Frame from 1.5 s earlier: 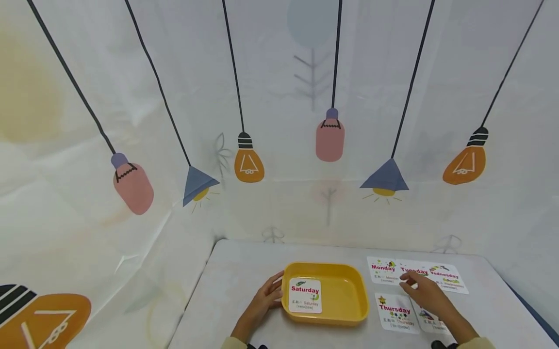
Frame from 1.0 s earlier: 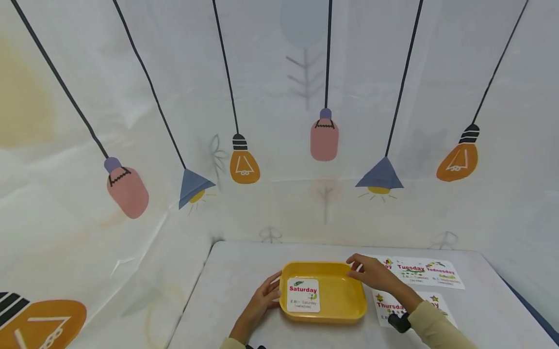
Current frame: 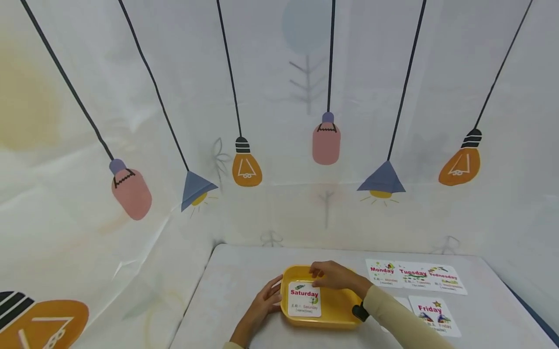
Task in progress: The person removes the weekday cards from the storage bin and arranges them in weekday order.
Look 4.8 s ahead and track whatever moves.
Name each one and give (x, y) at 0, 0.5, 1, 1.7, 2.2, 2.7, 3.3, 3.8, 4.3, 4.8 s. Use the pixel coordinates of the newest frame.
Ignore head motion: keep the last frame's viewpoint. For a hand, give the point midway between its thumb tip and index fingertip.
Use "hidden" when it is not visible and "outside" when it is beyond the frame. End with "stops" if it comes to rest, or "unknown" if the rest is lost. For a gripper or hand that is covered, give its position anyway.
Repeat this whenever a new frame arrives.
Saturday card: (305, 299) (305, 299) (305, 299) (304, 300) (306, 299) (305, 299) (308, 297) (324, 283) (359, 279) (415, 292)
right hand: (312, 285) (305, 288) (305, 298) (306, 303) (308, 304) (306, 303) (305, 289) (324, 274) (364, 269) (424, 282)

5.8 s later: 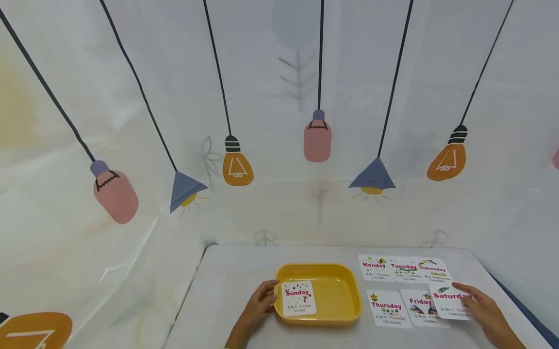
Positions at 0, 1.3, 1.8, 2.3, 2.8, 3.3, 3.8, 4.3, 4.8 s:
Saturday card: (452, 302) hidden (459, 308) (456, 309) (457, 307) (456, 307) (460, 310) stops

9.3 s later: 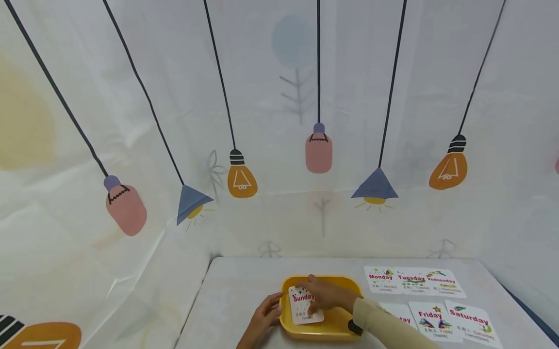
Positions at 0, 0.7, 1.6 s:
Sunday card: (306, 304) (310, 297) (341, 290)
right hand: (301, 306) (308, 305) (341, 285)

